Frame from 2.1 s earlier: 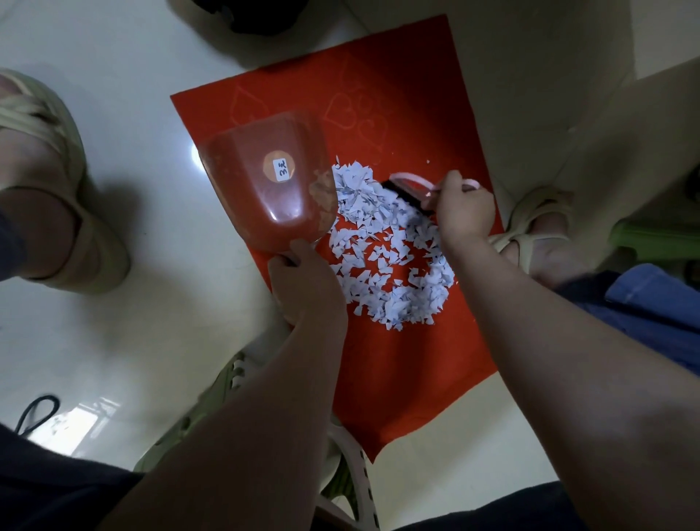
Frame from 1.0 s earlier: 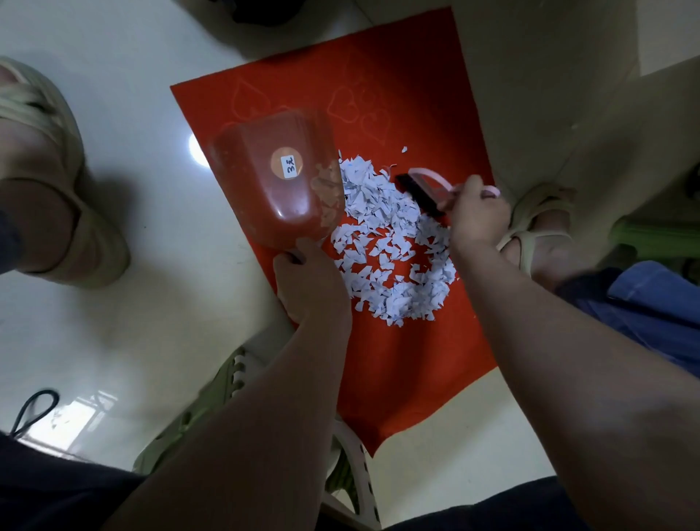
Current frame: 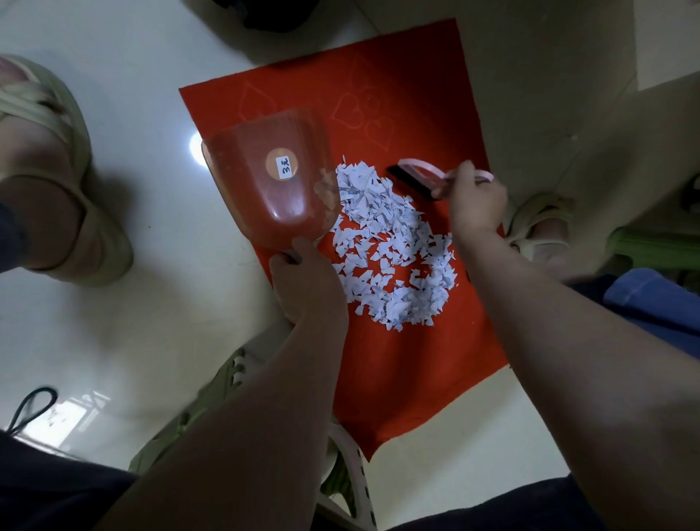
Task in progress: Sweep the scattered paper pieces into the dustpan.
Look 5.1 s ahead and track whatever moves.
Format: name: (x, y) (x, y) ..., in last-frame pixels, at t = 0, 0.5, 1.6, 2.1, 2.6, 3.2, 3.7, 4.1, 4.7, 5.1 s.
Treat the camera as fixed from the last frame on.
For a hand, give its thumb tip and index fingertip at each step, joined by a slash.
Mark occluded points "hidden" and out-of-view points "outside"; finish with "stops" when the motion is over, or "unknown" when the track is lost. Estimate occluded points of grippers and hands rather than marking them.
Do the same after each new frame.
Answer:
translucent orange dustpan: (272, 182) (263, 180) (246, 180) (239, 182) (231, 183) (239, 183) (255, 186) (259, 190) (269, 189) (275, 189)
small pink hand brush: (421, 177) (374, 172) (358, 169) (362, 198) (340, 198) (356, 222) (362, 216) (365, 173) (386, 197) (389, 223)
pile of white paper scraps: (390, 247) (384, 251) (376, 257) (377, 269) (374, 272) (383, 274) (384, 277) (380, 270) (387, 279) (386, 281)
left hand: (289, 243)/(307, 253) (283, 242)/(301, 251) (274, 242)/(293, 252) (268, 243)/(288, 253) (262, 242)/(280, 255) (265, 245)/(284, 253) (274, 247)/(293, 260) (277, 249)/(293, 263) (283, 250)/(299, 262) (289, 249)/(304, 263)
right hand: (463, 169)/(441, 183) (409, 163)/(396, 171) (394, 164)/(383, 158) (396, 194)/(381, 191) (372, 195)/(355, 192) (387, 228)/(371, 221) (388, 220)/(374, 212) (388, 177)/(377, 168) (411, 195)/(404, 189) (417, 220)/(411, 216)

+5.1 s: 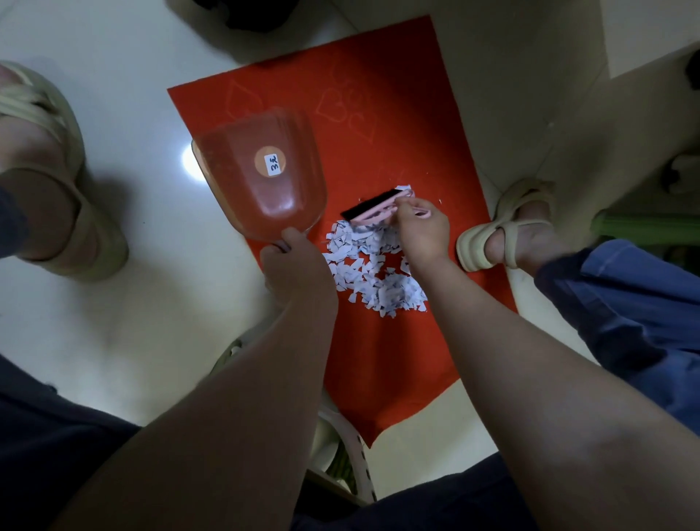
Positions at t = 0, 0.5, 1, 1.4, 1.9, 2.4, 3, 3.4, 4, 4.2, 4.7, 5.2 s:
translucent orange dustpan: (262, 177) (271, 174) (293, 175) (305, 178) (316, 178) (327, 178) (333, 186) (338, 178) (336, 177) (343, 175) (343, 191) (383, 203)
small pink hand brush: (375, 208) (383, 204) (396, 189) (415, 188) (414, 212) (446, 196) (463, 191) (431, 209) (449, 179) (419, 207) (436, 236) (477, 272)
pile of white paper scraps: (375, 263) (379, 262) (386, 256) (392, 257) (392, 260) (398, 257) (400, 257) (402, 261) (404, 259) (398, 259) (395, 266) (421, 298)
left hand: (279, 235)/(295, 249) (284, 233)/(298, 247) (300, 232)/(311, 248) (309, 233)/(320, 250) (317, 233)/(327, 250) (321, 232)/(325, 249) (320, 239)/(320, 259) (321, 230)/(322, 249) (316, 225)/(319, 245) (322, 224)/(326, 243) (329, 234)/(325, 248) (358, 250)/(343, 256)
right hand: (402, 203)/(396, 201) (406, 201)/(400, 197) (423, 187)/(414, 189) (442, 189)/(432, 192) (441, 215)/(435, 214) (467, 196)/(459, 198) (496, 191)/(479, 198) (465, 201)/(450, 214) (470, 173)/(457, 182) (440, 204)/(429, 211) (447, 229)/(440, 235) (511, 257)/(505, 260)

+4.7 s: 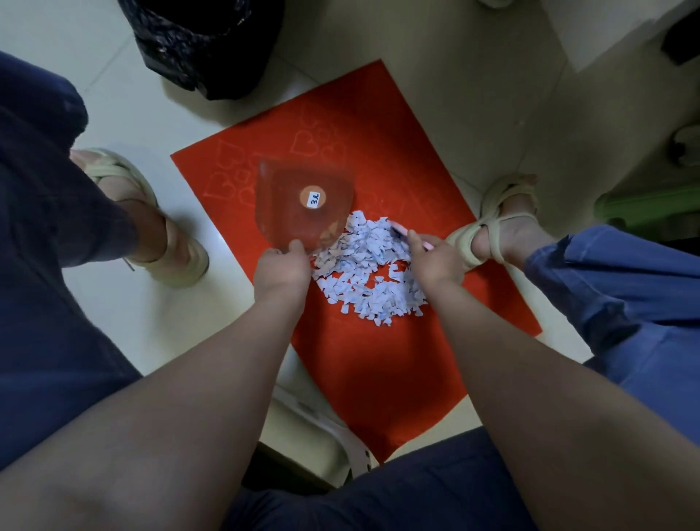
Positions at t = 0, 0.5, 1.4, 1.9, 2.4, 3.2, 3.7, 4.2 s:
translucent orange dustpan: (304, 205) (330, 205) (348, 219) (340, 220) (340, 222) (333, 224) (322, 224) (321, 222)
small pink hand brush: (406, 235) (446, 261) (441, 254) (428, 253) (454, 258) (417, 271) (431, 287) (433, 283)
pile of white paper scraps: (367, 267) (389, 290) (390, 274) (385, 270) (386, 272) (373, 269) (366, 266) (366, 267)
left hand: (295, 242)/(300, 258) (312, 247)/(309, 259) (328, 252)/(326, 268) (324, 253)/(323, 269) (323, 255)/(323, 271) (321, 255)/(318, 270) (310, 258)/(310, 273) (309, 255)/(307, 271)
right hand: (411, 226)/(412, 235) (469, 239)/(473, 246) (463, 246)/(457, 254) (437, 250)/(432, 250) (460, 250)/(452, 259) (427, 262)/(423, 267) (451, 268)/(445, 280) (461, 261)/(454, 277)

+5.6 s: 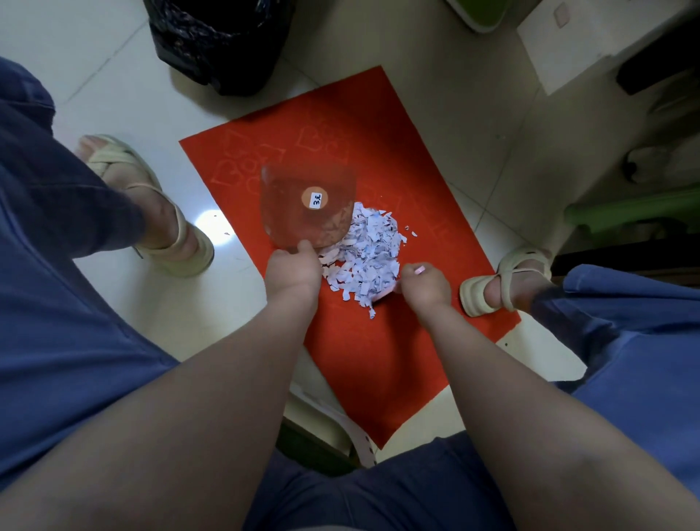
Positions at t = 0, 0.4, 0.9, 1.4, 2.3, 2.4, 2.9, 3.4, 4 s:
translucent orange dustpan: (308, 206) (290, 201) (288, 201) (280, 199) (268, 200) (266, 201) (268, 199) (279, 231) (279, 293)
small pink hand brush: (392, 287) (391, 290) (383, 273) (373, 273) (351, 269) (353, 266) (337, 267) (369, 270) (371, 283)
pile of white paper scraps: (363, 254) (359, 249) (359, 245) (356, 242) (355, 236) (354, 235) (358, 234) (360, 257) (354, 252)
left hand: (301, 241)/(303, 256) (287, 237)/(294, 252) (286, 237)/(294, 252) (277, 233)/(290, 247) (265, 237)/(281, 247) (264, 238)/(280, 248) (261, 233)/(271, 244) (247, 268)/(249, 276) (241, 312)/(225, 324)
right hand: (405, 269)/(400, 279) (419, 256)/(415, 276) (413, 249)/(403, 267) (396, 240)/(393, 271) (367, 245)/(365, 259) (372, 242)/(369, 257) (360, 244)/(354, 253) (397, 239)/(387, 260) (382, 257)/(384, 270)

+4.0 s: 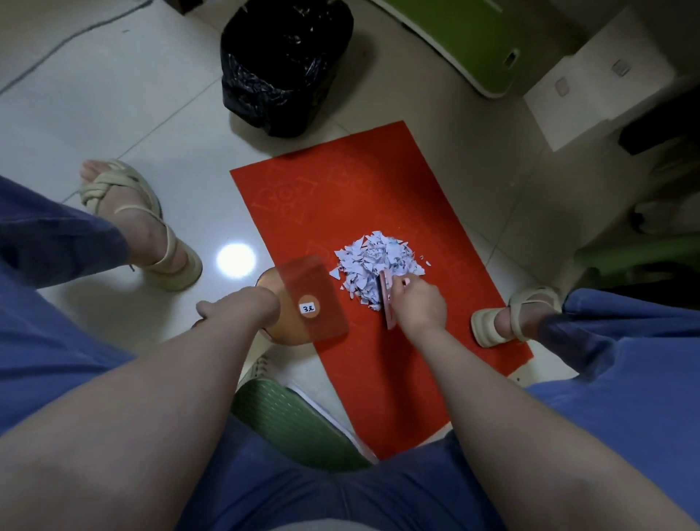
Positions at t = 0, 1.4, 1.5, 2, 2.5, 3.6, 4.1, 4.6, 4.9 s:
translucent orange dustpan: (302, 303) (315, 299) (314, 297) (308, 287) (306, 283) (303, 281) (312, 279) stops
small pink hand brush: (387, 298) (338, 279) (347, 270) (345, 263) (356, 268) (366, 260) (339, 269) (368, 276) (347, 273)
pile of white paper scraps: (374, 267) (354, 263) (352, 264) (347, 267) (343, 268) (341, 271) (346, 268) stops
left hand: (267, 318)/(251, 328) (302, 334)/(286, 329) unknown
right hand: (399, 273)/(400, 288) (344, 274)/(347, 274) (353, 259)/(358, 266) (346, 246)/(352, 256) (366, 242)/(368, 256) (379, 245)/(376, 254) (349, 262)/(349, 263) (374, 262)/(374, 274) (358, 264)/(358, 267)

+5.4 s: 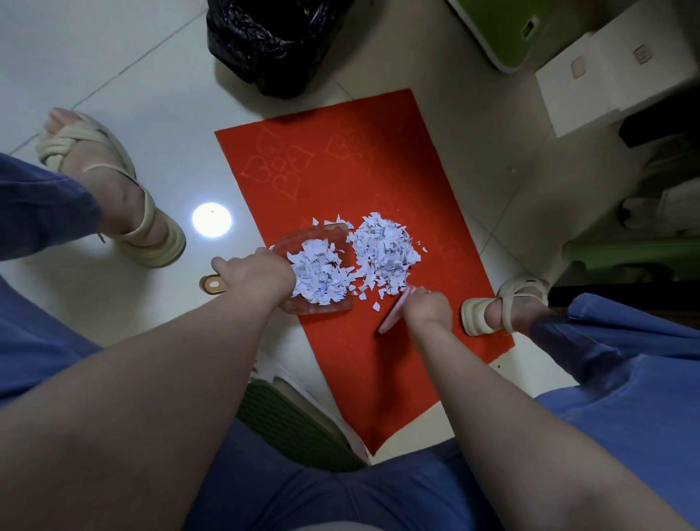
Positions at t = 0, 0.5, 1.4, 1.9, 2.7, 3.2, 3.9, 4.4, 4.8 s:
translucent orange dustpan: (312, 270) (312, 271) (313, 271) (313, 267) (307, 266) (299, 266) (300, 262) (300, 264) (317, 264)
small pink hand brush: (395, 310) (356, 285) (363, 257) (353, 256) (347, 249) (358, 220) (336, 248) (371, 256) (364, 255)
pile of white paper scraps: (354, 262) (350, 260) (340, 260) (337, 258) (331, 258) (324, 261) (326, 260) (327, 260) (338, 259)
left hand: (281, 284)/(263, 269) (281, 285)/(263, 271) (280, 286)/(268, 275) (281, 287)/(272, 274) (283, 286)/(270, 271) (287, 284)/(262, 271) (273, 286)/(254, 273) (260, 275)/(248, 268) (282, 278)/(268, 269)
right hand: (426, 289)/(420, 300) (368, 273)/(364, 278) (377, 242)/(376, 253) (361, 247)/(360, 252) (358, 243)/(357, 249) (367, 200)/(369, 207) (355, 245)/(349, 246) (381, 244)/(378, 252) (383, 247)/(377, 249)

